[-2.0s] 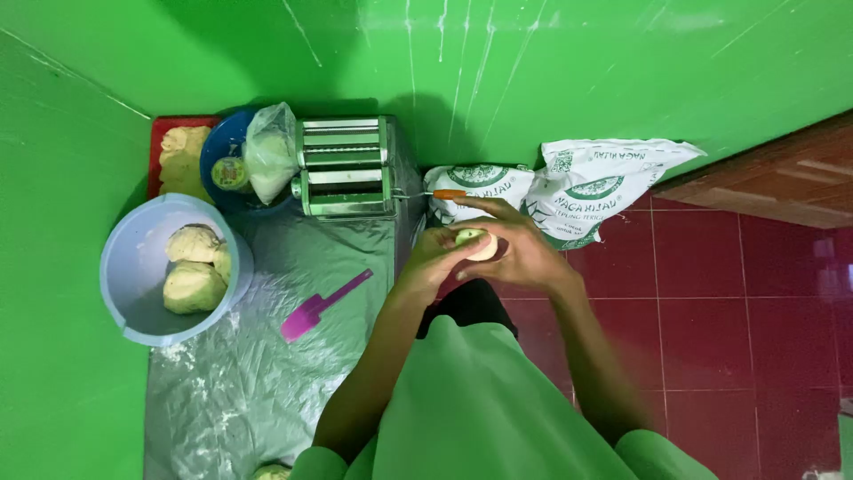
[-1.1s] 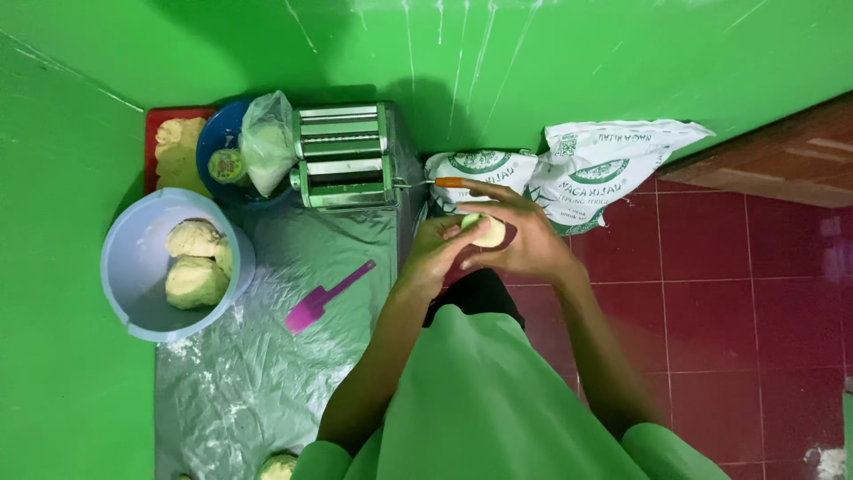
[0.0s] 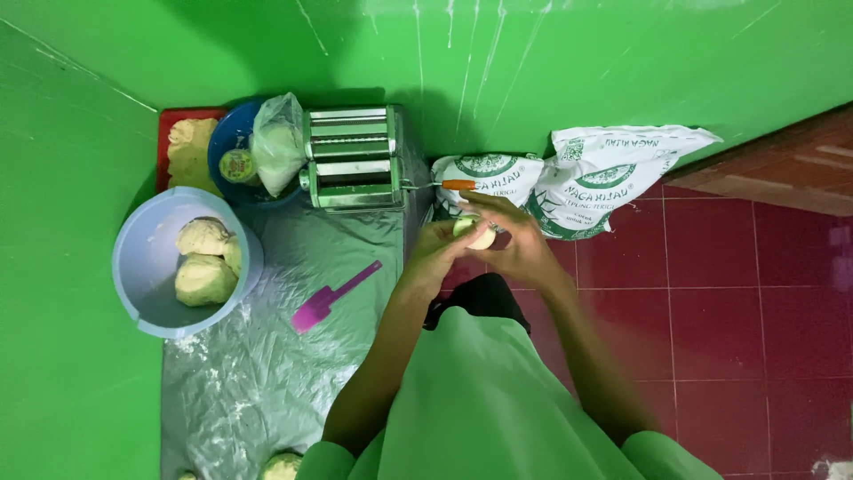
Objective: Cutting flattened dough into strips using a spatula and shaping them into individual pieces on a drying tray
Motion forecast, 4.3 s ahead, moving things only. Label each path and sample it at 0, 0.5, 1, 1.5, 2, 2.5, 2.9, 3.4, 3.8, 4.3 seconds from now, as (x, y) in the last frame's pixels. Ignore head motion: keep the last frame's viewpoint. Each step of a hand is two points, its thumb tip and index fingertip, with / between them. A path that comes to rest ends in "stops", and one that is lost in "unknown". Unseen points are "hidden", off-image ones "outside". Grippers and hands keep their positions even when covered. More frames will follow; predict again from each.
small piece of pale yellow dough: (475, 232) (472, 224) (470, 228) (473, 228) (463, 227) (466, 226) (460, 221) (458, 229) (450, 224) (392, 283)
left hand: (488, 227)/(484, 232) (483, 224)/(479, 228) (478, 224)/(475, 227) (482, 228)/(477, 229) (471, 225)/(467, 233) (465, 222)/(464, 229) (456, 214)/(461, 222) (462, 223)/(459, 227) (450, 220)/(451, 228) (376, 260)/(378, 258)
right hand: (461, 251)/(460, 208) (464, 237)/(456, 207) (459, 237)/(452, 209) (457, 235)/(454, 220) (456, 241)/(445, 210) (460, 238)/(452, 206) (460, 233)/(454, 201) (444, 231)/(435, 207) (441, 225)/(433, 204) (392, 301)/(385, 280)

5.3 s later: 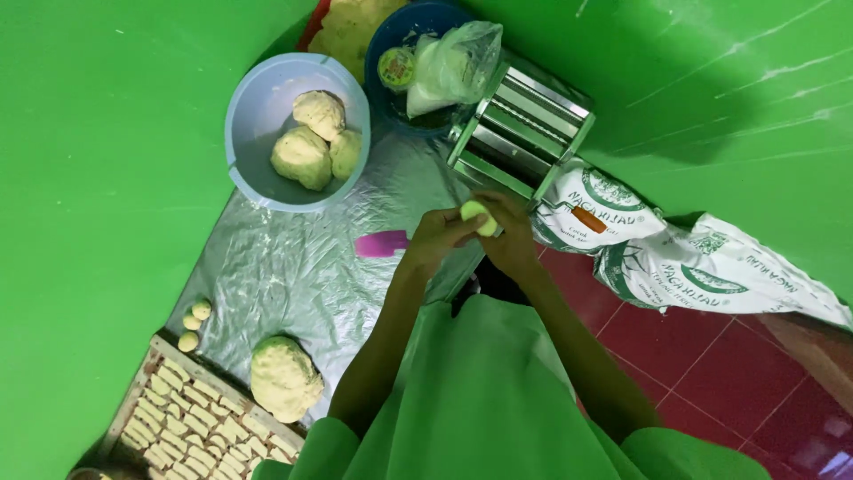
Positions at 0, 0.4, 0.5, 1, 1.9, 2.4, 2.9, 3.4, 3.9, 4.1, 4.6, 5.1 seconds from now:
small piece of pale yellow dough: (480, 217) (490, 208) (490, 206) (491, 174) (488, 173) (489, 170) (489, 167) (498, 172) stops
metal crank with orange handle: (570, 208) (570, 208) (570, 208) (566, 219) (548, 218) (529, 239) (535, 253) (586, 219) (591, 192) (579, 202) (550, 235) (548, 263)
left hand: (481, 217)/(478, 222) (501, 209)/(491, 213) (509, 206)/(499, 205) (507, 184)/(517, 161) (503, 176)/(516, 160) (497, 180)/(508, 159) (490, 174)/(504, 157) (500, 181)/(513, 166) (428, 180)/(432, 185) (460, 191)/(467, 196) (468, 179)/(478, 182) (469, 173)/(486, 173)
right hand: (470, 220)/(472, 201) (484, 207)/(487, 182) (492, 202)/(496, 180) (573, 217)/(587, 204) (559, 227)/(568, 221) (537, 257)/(546, 261) (541, 276)/(555, 277) (611, 235)/(618, 222) (611, 194)/(619, 191) (596, 203)/(606, 205) (558, 254)/(566, 251) (548, 288)/(561, 294)

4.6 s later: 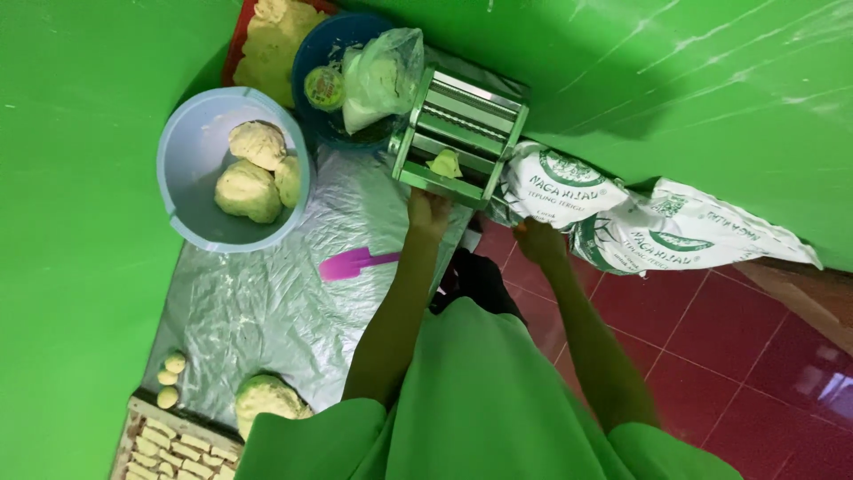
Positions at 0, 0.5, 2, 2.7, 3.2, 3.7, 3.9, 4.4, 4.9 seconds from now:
metal crank with orange handle: (512, 216) (509, 248) (515, 218) (526, 227) (555, 203) (556, 159) (553, 152) (541, 157) (529, 184)
left hand: (419, 178)/(429, 179) (416, 173)/(434, 169) (440, 186)/(432, 176) (434, 179)/(433, 177) (436, 182)/(436, 179) (436, 177)/(436, 174) (436, 174)/(434, 171) stops
right hand: (519, 235)/(527, 230) (511, 272)/(526, 275) (516, 223)/(530, 221) (531, 250)/(542, 244) (572, 216)/(582, 214) (580, 158)/(578, 151) (577, 149)/(575, 146) (553, 153)/(565, 158) (533, 190)/(546, 191)

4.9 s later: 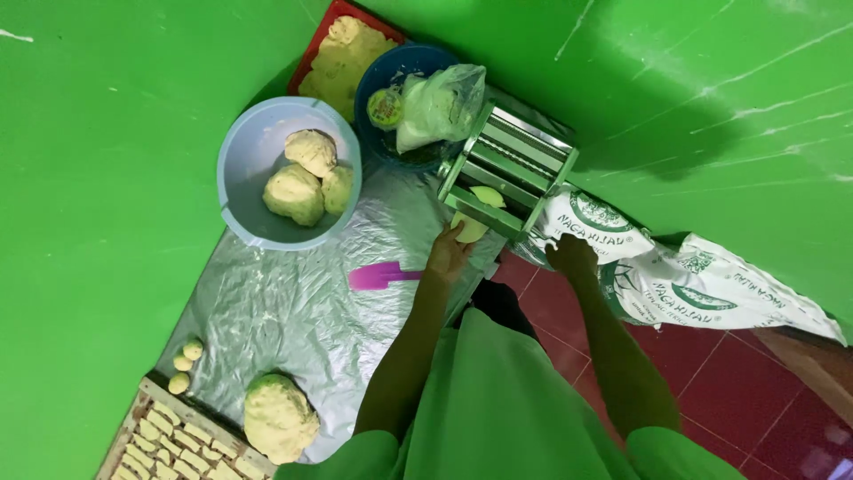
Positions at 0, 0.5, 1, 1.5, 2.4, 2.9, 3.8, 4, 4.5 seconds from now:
metal crank with orange handle: (545, 240) (535, 259) (534, 276) (569, 254) (563, 214) (541, 269) (584, 202) (572, 208) (548, 237)
right hand: (548, 247)/(561, 249) (534, 277)/(546, 283) (529, 303)/(538, 303) (581, 272)/(588, 259) (573, 212)/(583, 220) (537, 283)/(554, 287) (606, 201)/(608, 202) (585, 205)/(591, 209) (551, 236)/(557, 240)

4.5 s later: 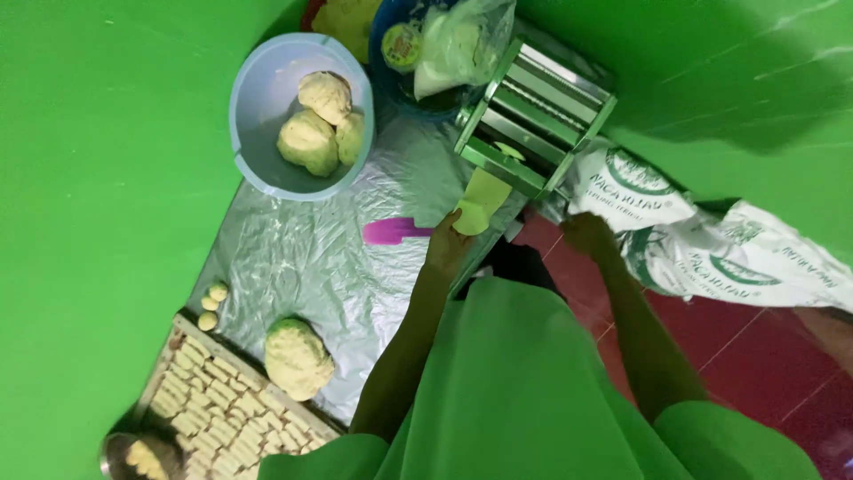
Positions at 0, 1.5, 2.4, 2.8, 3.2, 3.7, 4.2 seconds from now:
small piece of pale yellow dough: (481, 200) (506, 217) (491, 296) (420, 323) (352, 357) (338, 363) (324, 361)
left hand: (459, 210)/(464, 207) (469, 216)/(469, 210) (469, 256)/(475, 239) (401, 336)/(412, 317) (358, 353)/(361, 347) (354, 361)/(352, 357) (353, 365)/(346, 363)
right hand: (559, 218)/(565, 222) (592, 198)/(592, 196) (527, 230)/(504, 261) (453, 226)/(442, 240) (391, 243)/(380, 248) (355, 282)/(368, 283) (356, 275)/(350, 273)

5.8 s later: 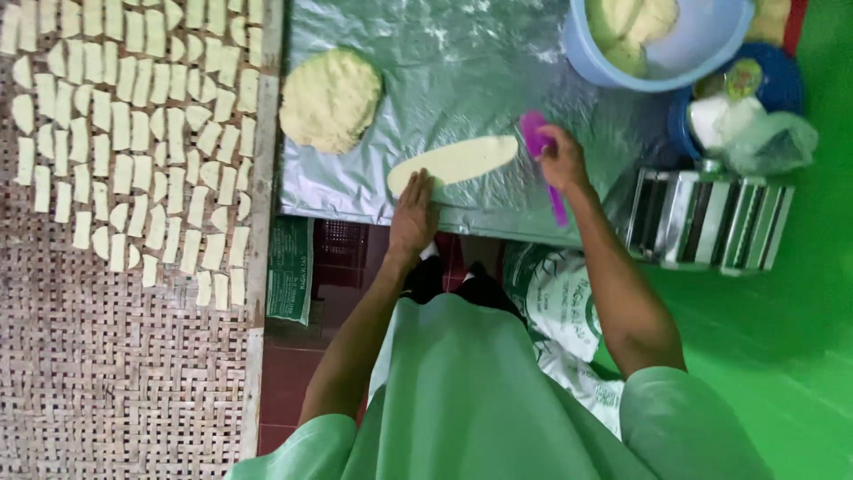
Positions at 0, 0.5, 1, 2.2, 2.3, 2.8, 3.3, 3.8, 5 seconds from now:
metal crank with orange handle: hidden hidden hidden (561, 333) (552, 353) outside outside (710, 404) (722, 392)
left hand: (437, 209)/(430, 179) (433, 250)/(438, 234) (562, 305)/(550, 303) (549, 349)/(545, 315) (569, 373)/(568, 363) outside outside (726, 375)/(700, 350) (751, 328)/(723, 330)
right hand: (544, 151)/(539, 131) (578, 261)/(579, 251) (566, 295)/(569, 292) (571, 360)/(580, 336) (564, 357)/(559, 355) outside outside (691, 430)/(663, 434) (702, 415)/(663, 419)

